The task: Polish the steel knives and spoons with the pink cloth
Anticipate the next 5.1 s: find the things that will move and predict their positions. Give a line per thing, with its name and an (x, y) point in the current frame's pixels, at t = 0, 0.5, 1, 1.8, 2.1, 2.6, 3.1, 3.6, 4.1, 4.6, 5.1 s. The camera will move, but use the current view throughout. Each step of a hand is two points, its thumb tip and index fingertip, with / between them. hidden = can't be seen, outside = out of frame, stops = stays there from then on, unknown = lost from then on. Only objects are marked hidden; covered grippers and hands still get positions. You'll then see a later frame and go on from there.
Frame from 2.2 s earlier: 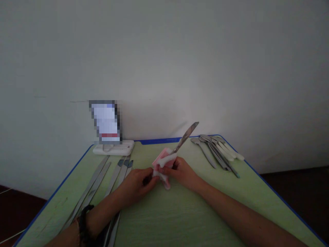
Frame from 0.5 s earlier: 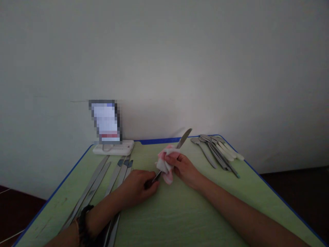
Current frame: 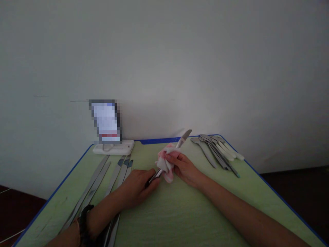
steel table knife: (168, 162) (167, 162) (167, 157) (168, 160) (164, 164) (171, 153) (174, 150) (172, 150) (173, 149) (170, 157) (169, 158)
left hand: (158, 181)/(154, 185) (158, 181)/(158, 186) (156, 176)/(148, 189) (158, 175)/(152, 182) (158, 177)/(151, 185) (158, 177)/(154, 190) (158, 179)/(154, 190) (160, 181)/(153, 192) (159, 178)/(155, 190) (159, 179)/(151, 191) (159, 182)/(156, 183)
right hand: (166, 155)/(161, 157) (165, 158)/(157, 158) (165, 158)/(159, 160) (168, 157)/(166, 160) (173, 148)/(168, 151) (163, 163)/(160, 164) unknown

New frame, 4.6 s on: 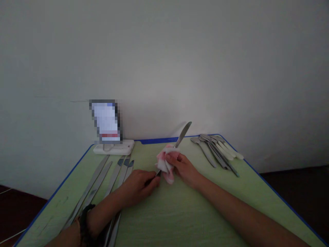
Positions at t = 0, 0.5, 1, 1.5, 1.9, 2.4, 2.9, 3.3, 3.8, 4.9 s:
steel table knife: (170, 156) (169, 158) (168, 159) (168, 159) (168, 159) (168, 159) (168, 164) (169, 160) (165, 168) (163, 170)
pink and white cloth: (166, 162) (167, 160) (166, 161) (166, 161) (166, 161) (166, 161) (172, 155) (166, 162) stops
left hand: (159, 178)/(151, 190) (159, 181)/(156, 183) (158, 182)/(154, 185) (158, 183)/(154, 185) (158, 182)/(154, 185) (158, 183)/(154, 186) (156, 183)/(152, 187) (159, 176)/(155, 185) (156, 186)/(149, 190) (159, 186)/(153, 190)
right hand: (166, 155)/(161, 158) (168, 152)/(162, 156) (167, 154)/(160, 157) (166, 154)/(160, 157) (166, 154)/(159, 157) (166, 155)/(159, 158) (175, 145)/(170, 148) (166, 156)/(161, 163) (170, 150)/(165, 155) (168, 151)/(161, 159)

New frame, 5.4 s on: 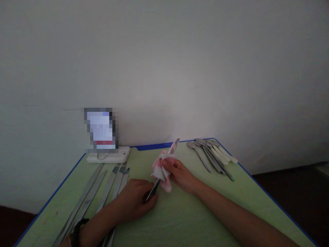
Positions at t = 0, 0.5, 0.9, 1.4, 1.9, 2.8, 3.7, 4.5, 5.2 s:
pink and white cloth: (161, 169) (161, 170) (165, 165) (164, 167) (163, 167) (165, 165) (166, 165) (166, 165) (170, 159)
right hand: (163, 161)/(156, 168) (163, 161)/(156, 168) (167, 155)/(162, 159) (165, 157)/(161, 161) (165, 157)/(160, 161) (168, 155)/(162, 159) (168, 154)/(163, 159) (167, 155)/(162, 160) (177, 146)/(169, 150)

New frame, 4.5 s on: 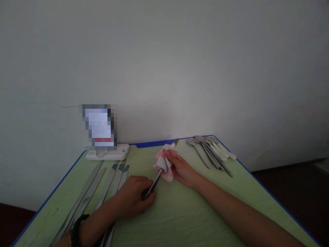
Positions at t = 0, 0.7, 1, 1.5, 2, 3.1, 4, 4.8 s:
steel table knife: (160, 172) (162, 171) (159, 172) (160, 166) (166, 164) (164, 167) (165, 169) (161, 170)
pink and white cloth: (164, 161) (169, 156) (165, 161) (166, 158) (176, 151) hidden (175, 154) (166, 162)
left hand: (153, 193)/(145, 198) (153, 192)/(145, 197) (153, 193)/(145, 198) (154, 182)/(154, 185) (154, 181)/(154, 188) (154, 180)/(151, 192) (155, 186)/(143, 196) (154, 185)/(144, 196)
right hand: (166, 151)/(161, 157) (176, 142)/(168, 147) (168, 149)/(161, 155) (172, 145)/(164, 151) (187, 138)/(177, 143) unknown

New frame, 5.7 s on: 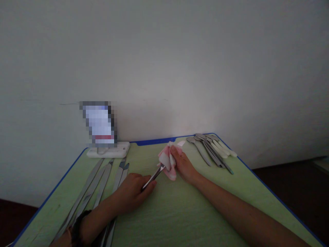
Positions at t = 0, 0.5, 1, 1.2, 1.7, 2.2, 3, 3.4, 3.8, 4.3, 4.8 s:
steel table knife: (162, 167) (162, 167) (163, 166) (165, 165) (162, 167) (161, 167) (162, 163) (163, 160) (166, 157) (166, 157) (168, 163)
pink and white cloth: (167, 160) (167, 160) (169, 159) (175, 152) (167, 159) (166, 162) (168, 156) (172, 151) stops
left hand: (155, 182)/(144, 193) (155, 182)/(145, 192) (155, 182)/(145, 192) (156, 183)/(146, 193) (155, 182)/(145, 192) (154, 182)/(146, 192) (153, 178)/(155, 174) (151, 180)/(156, 167) (150, 190)/(157, 166) (150, 198)/(164, 187) (158, 207)/(172, 189)
right hand: (171, 145)/(162, 157) (171, 145)/(161, 156) (173, 143)/(165, 152) (181, 137)/(173, 145) (172, 145)/(164, 155) (168, 148)/(162, 159) (173, 141)/(166, 147) (181, 137)/(171, 142) (182, 136)/(171, 142) (178, 138)/(169, 143) (176, 139)/(170, 144)

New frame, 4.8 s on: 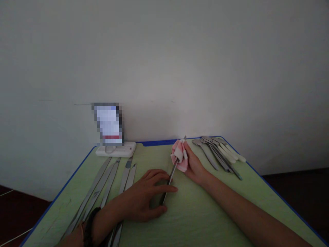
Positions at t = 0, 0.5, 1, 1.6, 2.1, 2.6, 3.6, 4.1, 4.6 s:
steel table knife: (175, 165) (175, 163) (174, 162) (173, 157) (174, 157) (175, 160) (181, 151) (180, 153) (181, 154)
pink and white cloth: (179, 154) (178, 155) (176, 157) (179, 153) (180, 153) (177, 158) (173, 167) (170, 170) (171, 171)
left hand: (165, 208)/(178, 191) (165, 195)/(175, 190) (160, 190)/(176, 189) (153, 176)/(165, 171) (154, 175)/(159, 169) (162, 183)/(168, 182) (162, 181)/(159, 183) (158, 177)/(160, 179) (159, 177)/(162, 177)
right hand: (183, 141)/(177, 146) (182, 142)/(176, 147) (178, 145)/(173, 151) (185, 141)/(178, 143) (184, 140)/(178, 145) (178, 146)/(174, 151) (173, 164)/(171, 163) (171, 169)/(171, 171) (169, 168)/(172, 172)

